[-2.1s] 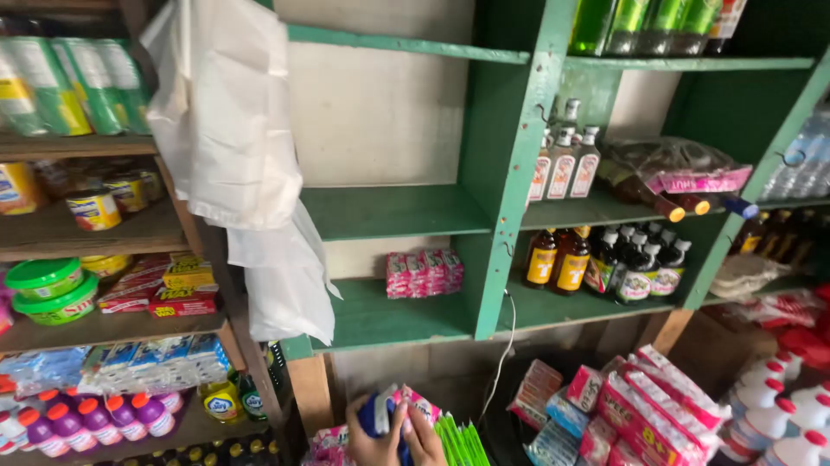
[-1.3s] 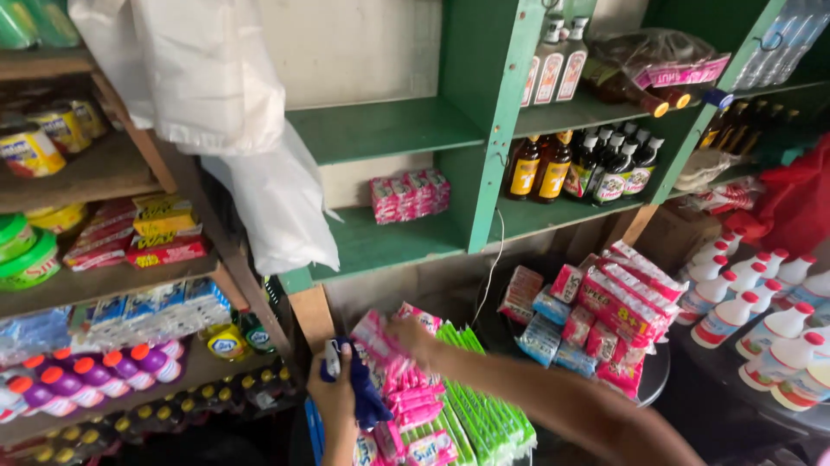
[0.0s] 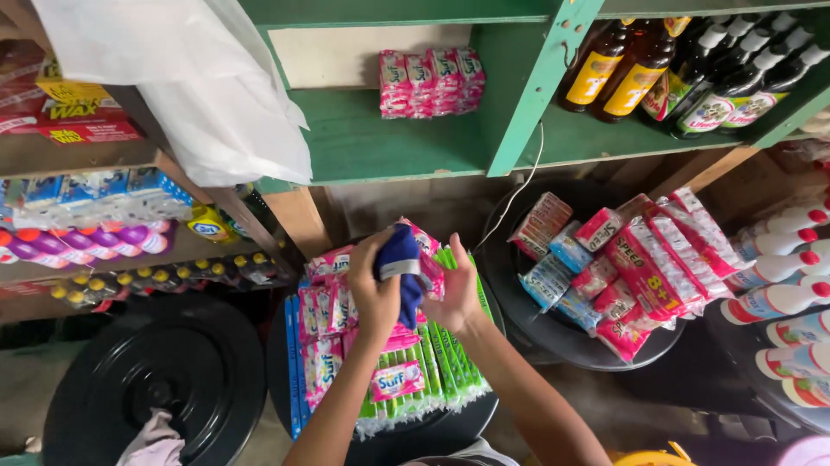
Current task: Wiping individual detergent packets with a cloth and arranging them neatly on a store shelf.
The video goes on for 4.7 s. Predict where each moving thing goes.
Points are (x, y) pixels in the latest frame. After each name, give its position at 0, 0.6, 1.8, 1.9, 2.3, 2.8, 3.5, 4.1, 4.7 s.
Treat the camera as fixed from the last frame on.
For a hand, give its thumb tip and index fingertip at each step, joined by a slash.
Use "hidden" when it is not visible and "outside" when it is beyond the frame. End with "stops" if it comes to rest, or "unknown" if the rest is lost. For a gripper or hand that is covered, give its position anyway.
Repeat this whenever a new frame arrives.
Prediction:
dark blue cloth: (401, 268) (453, 248) (412, 187) (407, 181) (367, 149) (372, 151) (356, 165) (335, 352) (388, 299)
pink Surf detergent packet: (429, 274) (454, 234) (436, 155) (439, 131) (449, 59) stops
pink Surf detergent packet: hidden hidden hidden hidden hidden hidden hidden (404, 262) (445, 268)
left hand: (401, 254)/(396, 233) (451, 251)/(455, 244) (428, 164)/(402, 169) (424, 167)/(399, 161) (376, 122)/(363, 130) (380, 126)/(363, 133) (350, 145)/(349, 148) (320, 329)/(321, 333) (389, 286)/(387, 272)
right hand: (456, 232)/(410, 248) (476, 214)/(443, 224) (433, 169)/(435, 160) (441, 140)/(442, 126) (434, 59)/(436, 67) (416, 83)/(414, 72) (425, 125)/(421, 89) (416, 278)/(402, 245) (464, 241)/(439, 239)

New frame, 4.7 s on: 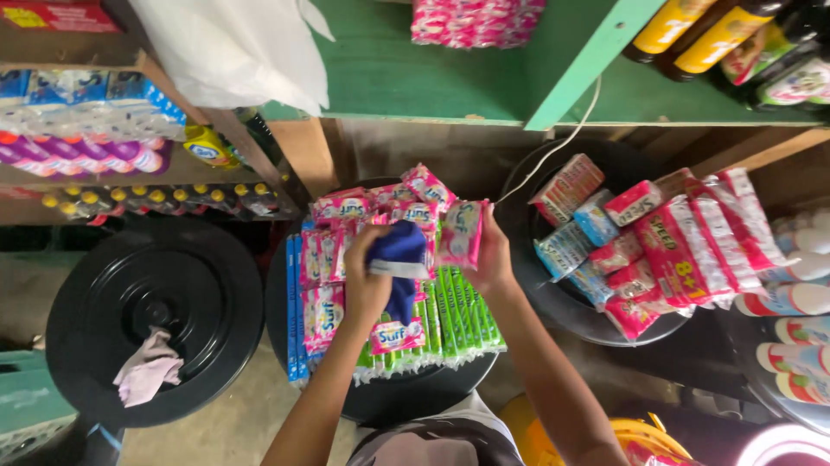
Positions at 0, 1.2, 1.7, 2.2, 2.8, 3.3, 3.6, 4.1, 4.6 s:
dark blue cloth: (398, 261) (491, 222) (488, 223) (490, 206) (479, 281) (441, 256) (443, 236) (416, 220) (417, 227)
pink Surf detergent packet: (462, 233) (491, 254) (496, 247) (502, 238) (463, 195) (459, 228) (475, 230) (456, 232) (450, 236)
left hand: (400, 247)/(399, 232) (472, 226)/(492, 194) (496, 242)/(491, 201) (489, 204)/(496, 169) (478, 254)/(483, 230) (448, 243)/(434, 220) (473, 266)/(478, 230) (439, 242)/(453, 219) (435, 240)/(442, 215)
right hand: (488, 206)/(459, 200) (498, 193)/(472, 196) (507, 179)/(479, 207) (516, 164)/(475, 189) (479, 177)/(468, 170) (501, 189)/(428, 199) (468, 205)/(460, 208) (466, 209)/(450, 214) (465, 214)/(446, 220)

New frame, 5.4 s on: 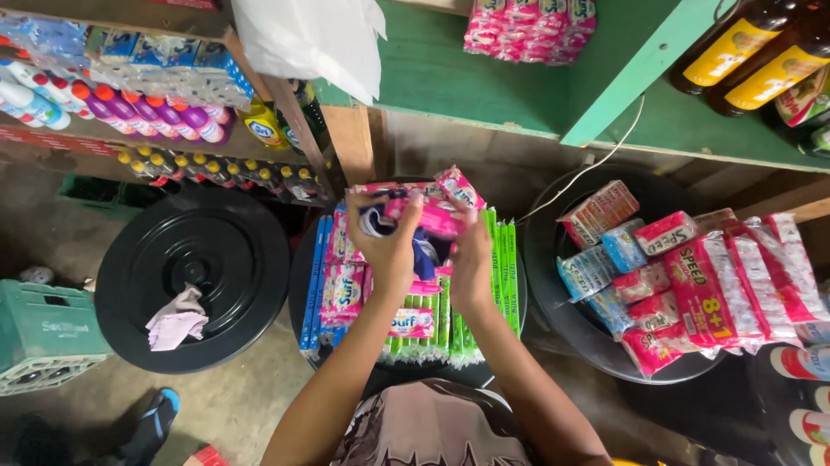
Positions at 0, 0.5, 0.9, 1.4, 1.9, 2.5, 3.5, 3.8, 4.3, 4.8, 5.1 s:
dark blue cloth: (405, 239) (458, 264) (465, 232) (476, 223) (494, 218) (448, 108) (464, 29) (435, 49) (432, 175) (418, 210) (431, 230)
pink Surf detergent packet: (429, 217) (475, 243) (483, 262) (474, 258) (497, 179) (480, 68) outside outside stops
left hand: (429, 201)/(390, 202) (478, 280)/(454, 251) (462, 248)/(492, 229) (461, 232)/(481, 224) (495, 228)/(510, 210) (466, 87)/(446, 89) outside (434, 27)/(425, 36) (428, 200)/(418, 181) (441, 228)/(398, 200) (417, 230)/(397, 231)
right hand: (480, 214)/(451, 192) (496, 208)/(456, 193) (491, 209)/(447, 198) (485, 207)/(459, 212) (516, 164)/(496, 148) (470, 102)/(497, 73) (491, 4)/outside (484, 4)/outside (442, 196)/(458, 165) (463, 221)/(470, 197) (482, 217)/(474, 220)

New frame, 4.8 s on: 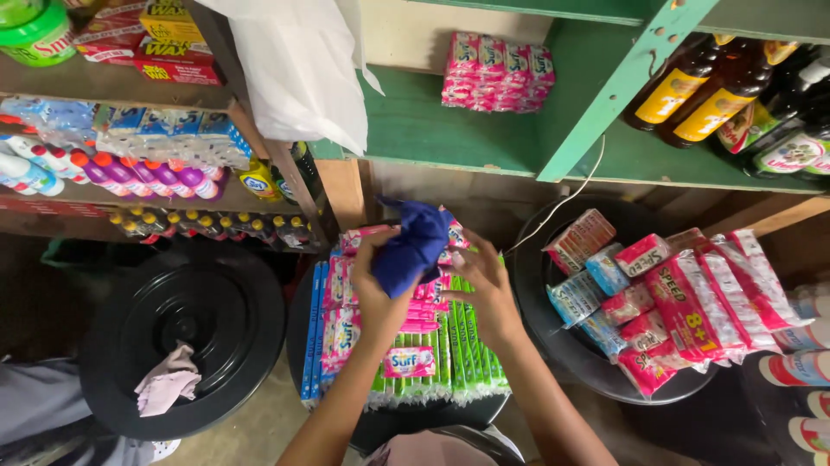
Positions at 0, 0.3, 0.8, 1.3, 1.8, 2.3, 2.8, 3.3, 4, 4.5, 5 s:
dark blue cloth: (411, 246) (424, 265) (444, 284) (461, 294) (454, 304) (381, 302) (334, 381) (334, 394) (364, 325) (532, 302) (521, 269)
pink Surf detergent packet: (409, 362) (409, 362) (409, 362) (409, 362) (409, 362) (409, 362) (409, 362) (400, 355) (473, 297) (507, 259) (488, 258)
left hand: (434, 262)/(392, 237) (411, 265)/(392, 267) (444, 331)/(430, 286) (426, 301)/(449, 296) (424, 284)/(428, 305) (366, 327)/(365, 310) (311, 366)/(316, 346) (311, 374)/(309, 360) (356, 305)/(356, 286) (545, 329)/(559, 308) (533, 265)/(515, 260)
right hand: (454, 254)/(459, 232) (472, 249)/(465, 253) (477, 262)/(463, 264) (488, 266)/(469, 267) (450, 292)/(447, 263) (411, 315)/(412, 282) (348, 385)/(355, 351) (400, 378)/(399, 339) (491, 319)/(482, 285) (532, 251)/(502, 228) (546, 228)/(496, 242)

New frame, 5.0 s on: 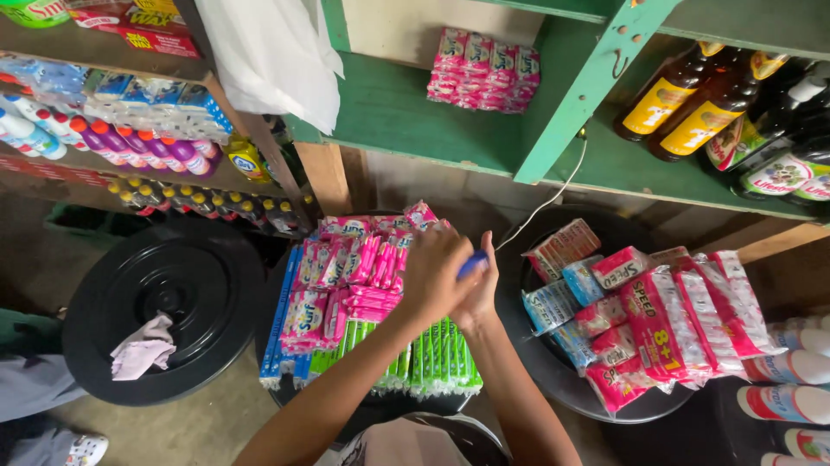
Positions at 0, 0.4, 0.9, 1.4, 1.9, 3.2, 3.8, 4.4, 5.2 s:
dark blue cloth: (472, 265) (463, 264) (395, 210) (424, 227) (394, 204) (426, 240) (439, 248) (429, 238) (416, 267)
pink Surf detergent packet: (447, 254) (436, 255) (424, 256) (421, 251) (418, 246) hidden (399, 228) (435, 277) (440, 261)
left hand: (484, 263)/(467, 256) (478, 267)/(461, 260) (411, 207)/(393, 200) (438, 230)/(429, 222) (411, 204)/(393, 205) (431, 240)/(421, 235) (448, 252)/(439, 249) (431, 230)/(423, 237) (456, 279)/(417, 250)
right hand: (498, 227)/(447, 236) (487, 231)/(431, 234) (462, 225)/(408, 228) (450, 206)/(398, 216) (454, 203)/(397, 210) (456, 177)/(384, 188) (443, 194)/(408, 206) (479, 215)/(419, 229) (462, 234)/(447, 229)

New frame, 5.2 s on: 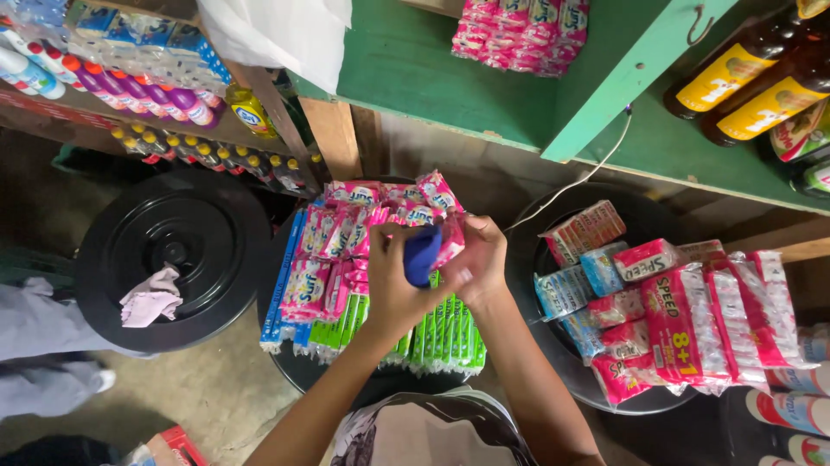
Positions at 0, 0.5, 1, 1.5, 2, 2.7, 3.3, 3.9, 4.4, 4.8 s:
dark blue cloth: (420, 254) (363, 197) (415, 217) (415, 233) (364, 210) (412, 193) (405, 164) (416, 61) (422, 72) (422, 70)
pink Surf detergent packet: (449, 241) (417, 213) (425, 201) (432, 204) (414, 193) (427, 192) (445, 178) (530, 52) (577, 26) (572, 10)
left hand: (464, 271)/(423, 235) (372, 185)/(360, 185) (418, 204)/(414, 208) (420, 219)/(419, 227) (381, 205)/(367, 203) (426, 182)/(423, 180) (421, 156)/(418, 154) (425, 58)/(418, 56) (428, 71)/(417, 77) (427, 67)/(417, 71)
right hand: (475, 218)/(459, 211) (440, 236)/(432, 219) (443, 216)/(435, 200) (452, 212)/(441, 198) (426, 219)/(441, 183) (432, 215)/(440, 196) (457, 189)/(463, 177) (536, 72)/(542, 75) (577, 38)/(581, 42) (524, 38)/(557, 14)

